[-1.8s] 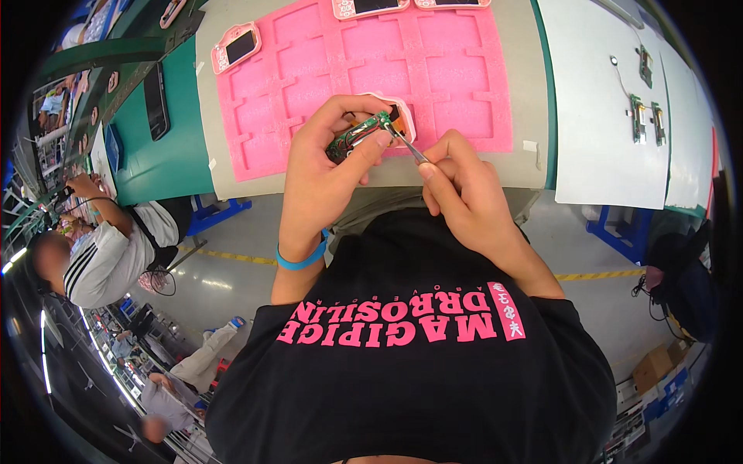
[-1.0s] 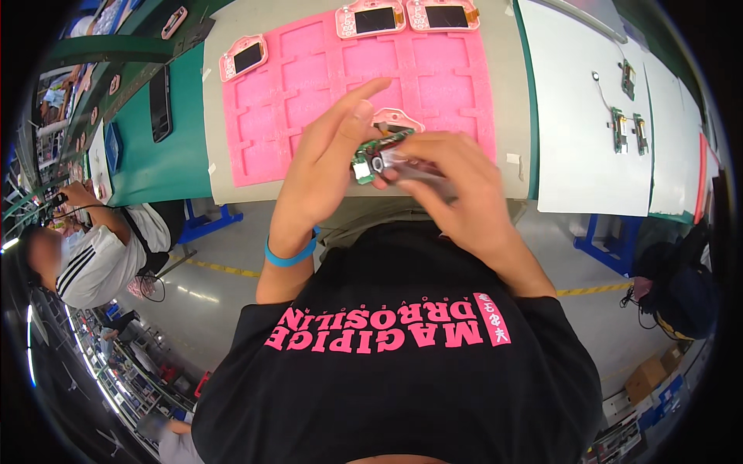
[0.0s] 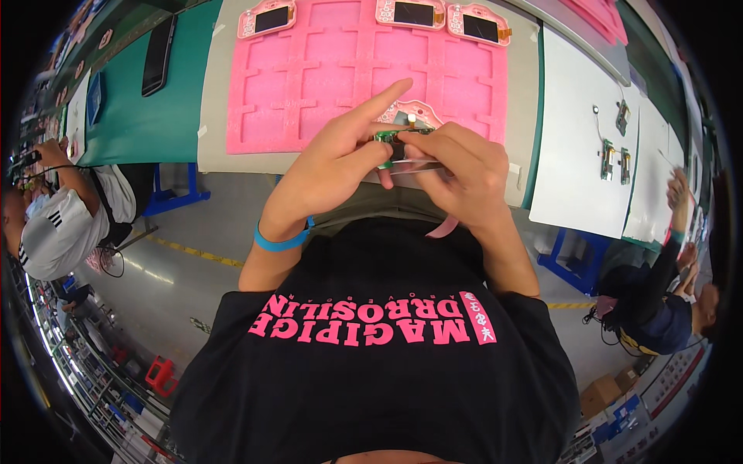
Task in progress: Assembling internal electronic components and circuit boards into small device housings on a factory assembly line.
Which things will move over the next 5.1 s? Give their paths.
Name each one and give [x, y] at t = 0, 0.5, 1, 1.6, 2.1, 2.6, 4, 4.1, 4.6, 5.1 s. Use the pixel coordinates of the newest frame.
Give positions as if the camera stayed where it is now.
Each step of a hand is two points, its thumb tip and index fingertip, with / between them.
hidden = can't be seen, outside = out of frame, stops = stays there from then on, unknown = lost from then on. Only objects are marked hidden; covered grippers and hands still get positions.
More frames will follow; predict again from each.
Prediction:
metal tweezers: [416, 166] [525, 116] [420, 150] [429, 108] [553, 154] [590, 149] [501, 177] [490, 181] [458, 177] [430, 175]
pink device housing with screen: [409, 118] [409, 118] [405, 118] [408, 109] outside outside stops
pink device housing with screen: [267, 20] [267, 20] [267, 20] [267, 20] [267, 20] [242, 27] [399, 124] stops
green circuit board with battery: [397, 147] [404, 129] [406, 124] [404, 103] outside outside stops
green circuit board with battery: [606, 159] [606, 159] [606, 159] [606, 159] [606, 159] [588, 138] [368, 165] [355, 146] [410, 100] [395, 97]
left hand: [380, 156]/[409, 89] [386, 138]/[401, 85] [378, 136]/[376, 74] [390, 137]/[383, 82] outside [239, 47]/[243, 36] [380, 165]/[387, 177] [380, 147]/[385, 164] [425, 114]/[416, 109] [415, 115]/[411, 101]
right hand: [418, 157]/[406, 137] [488, 118]/[485, 97] [428, 150]/[411, 132] [420, 128]/[424, 105] [537, 147]/[536, 144] [584, 149]/[594, 141] [418, 198]/[413, 165] [455, 186]/[450, 159] [462, 175]/[442, 168] [432, 165]/[414, 167]

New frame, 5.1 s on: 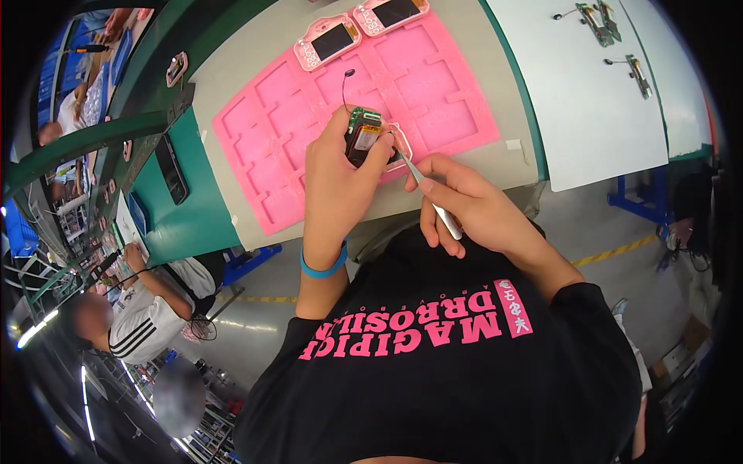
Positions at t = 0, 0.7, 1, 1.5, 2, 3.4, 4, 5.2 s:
metal tweezers: [428, 191] [407, 180] [411, 182] [410, 187] [479, 162] [531, 131] hidden [576, 100]
pink device housing with screen: [392, 146] [392, 146] [392, 146] [392, 146] [392, 134] [233, 48] [204, 20] [179, 47]
green circuit board with battery: [363, 135] [352, 178] [356, 180] [357, 185] [378, 174] [229, 47] [203, 19] [178, 46]
green circuit board with battery: [596, 26] [596, 26] [596, 26] [596, 26] [596, 26] [596, 26] [589, 16] [549, 139]
left hand: [389, 141]/[380, 129] [371, 178]/[376, 165] [374, 179]/[380, 164] [381, 177]/[385, 168] [378, 141]/[400, 134] [236, 72]/[220, 55] [339, 51]/[332, 27] [232, 65]/[221, 42]
right hand: [425, 182]/[411, 189] [418, 197]/[416, 196] [425, 196]/[420, 194] [424, 204]/[425, 205] [456, 185]/[447, 173] [512, 120]/[502, 124] [586, 17]/[586, 5] [545, 126]/[546, 103]

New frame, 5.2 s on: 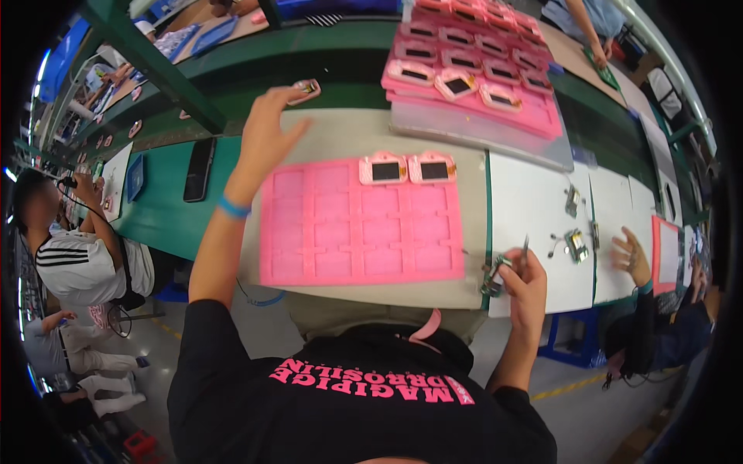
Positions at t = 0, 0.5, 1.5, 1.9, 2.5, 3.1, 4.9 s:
metal tweezers: [524, 254] [451, 178] [461, 291] [437, 301] [431, 292] [425, 287] [425, 289]
pink device housing with screen: [302, 92] [290, 109] stops
green circuit board with battery: [302, 90] [290, 109] [290, 109] [290, 109] [290, 109] [290, 109] hidden
green circuit board with battery: [497, 276] [379, 253] [423, 247] [416, 241] [399, 259] [403, 266] [404, 270]
left hand: [312, 131]/[316, 108] [392, 246]/[403, 247] [432, 254]/[421, 252] [428, 256]/[420, 245] [406, 269]/[409, 260] [406, 278]/[415, 270] [410, 278]/[415, 277]
right hand: [497, 268]/[502, 253] [442, 197]/[442, 186] [462, 299]/[455, 300] [437, 292]/[429, 296] [429, 296]/[428, 298] [426, 300]/[429, 303] [424, 302]/[429, 305]

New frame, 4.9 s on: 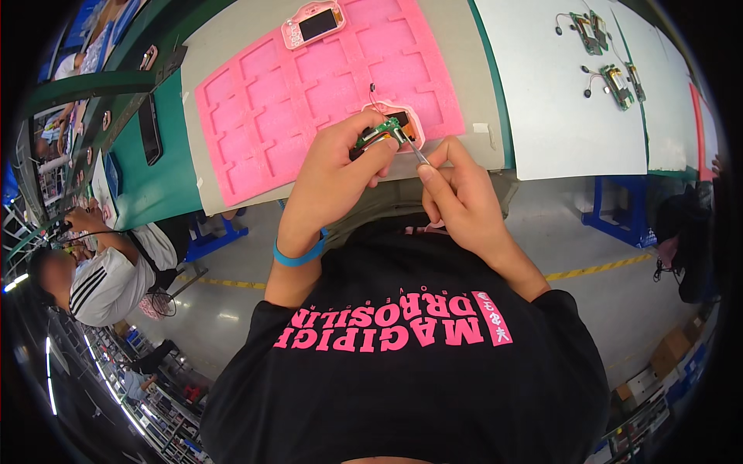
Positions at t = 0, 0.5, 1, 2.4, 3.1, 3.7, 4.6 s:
pink foam tray: [325, 93] [325, 93] [325, 93] [325, 93] [325, 93] [294, 89] [332, 86]
pink device housing with screen: [313, 24] [313, 24] [313, 24] [313, 24] [313, 24] [313, 24] [328, 14]
pink device housing with screen: [397, 125] [397, 125] [397, 125] [339, 141] [332, 138] [267, 63] [185, 10]
green circuit board with battery: [376, 136] [377, 139] [379, 141] [316, 160] [315, 140] [267, 63] [185, 10]
green circuit board with battery: [635, 81] [635, 81] [635, 81] [635, 81] [635, 81] [635, 81] [627, 94]
left hand: [390, 145]/[399, 143] [389, 147]/[398, 145] [394, 148]/[401, 141] [350, 153]/[359, 114] [377, 167]/[349, 118] [274, 96]/[257, 58] [315, 46]/[315, 37]
right hand: [424, 174]/[431, 177] [426, 173]/[434, 176] [427, 178]/[436, 183] [410, 155]/[386, 139] [408, 146]/[399, 126] [382, 157]/[371, 136] [611, 88]/[616, 80]

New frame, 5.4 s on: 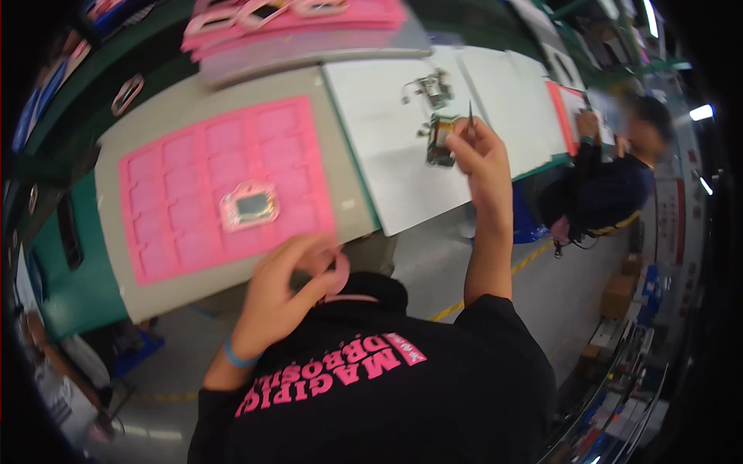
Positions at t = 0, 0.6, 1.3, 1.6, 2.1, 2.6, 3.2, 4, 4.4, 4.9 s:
metal tweezers: [470, 121] [325, 220] [296, 250] [289, 244] [292, 245] [291, 246] [300, 242] [293, 245] [284, 227] [281, 226]
green circuit board with battery: [303, 280] [227, 209] [245, 189] [244, 189] [244, 187] [241, 190] [250, 186] [249, 187] [235, 213] [241, 212]
green circuit board with battery: [441, 139] [466, 133] stops
left hand: [324, 279]/[326, 242] [239, 210]/[250, 221] [264, 203]/[261, 189] [261, 206]/[259, 188] [260, 204]/[258, 186] [259, 207]/[259, 192] [269, 204]/[265, 193] [265, 199]/[264, 188] [247, 217]/[254, 210] [255, 218]/[263, 212]
right hand: [443, 143]/[450, 140] [325, 235]/[311, 224] [292, 239]/[285, 240] [283, 233]/[279, 236] [286, 234]/[284, 239] [287, 235]/[287, 243] [300, 239]/[300, 246] [288, 230]/[289, 240] [290, 235]/[292, 236] [291, 239]/[294, 238]

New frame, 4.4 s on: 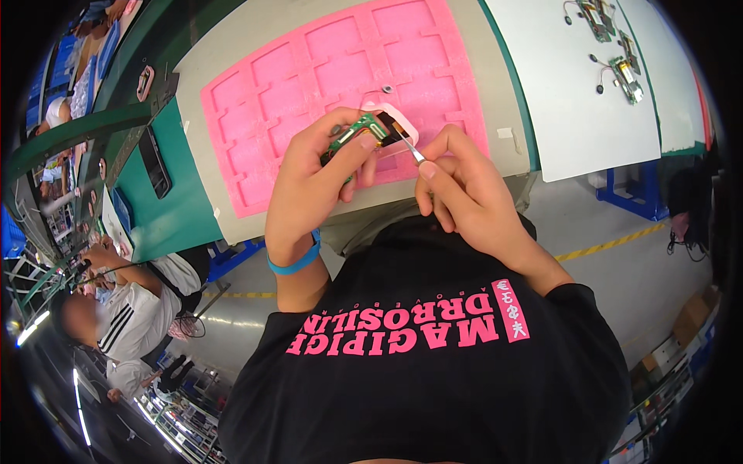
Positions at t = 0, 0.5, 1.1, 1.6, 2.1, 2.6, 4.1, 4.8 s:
metal tweezers: [418, 157] [413, 153] [416, 163] hidden hidden hidden [655, 103] hidden
pink foam tray: [341, 102] [341, 102] [341, 102] [341, 102] [341, 102] [341, 102] [341, 102] [360, 122]
pink device housing with screen: [391, 128] [391, 128] [391, 128] [391, 128] [392, 125] [380, 127] [231, 3] [231, 3]
green circuit board with battery: [354, 138] [366, 137] [368, 136] [367, 143] [390, 122] [373, 128] [231, 3] [231, 3]
left hand: [369, 142]/[378, 133] [381, 142]/[390, 135] [395, 142]/[396, 144] [359, 98]/[402, 109] [371, 151]/[357, 97] [383, 159]/[363, 101] [303, 107]/[293, 49] [399, 208]/[405, 199]
right hand: [425, 168]/[427, 168] [425, 170]/[428, 170] [426, 176]/[427, 175] [416, 154]/[398, 138] [420, 137]/[397, 123] [414, 134]/[399, 123] [634, 92]/[634, 91] [474, 108]/[471, 109]

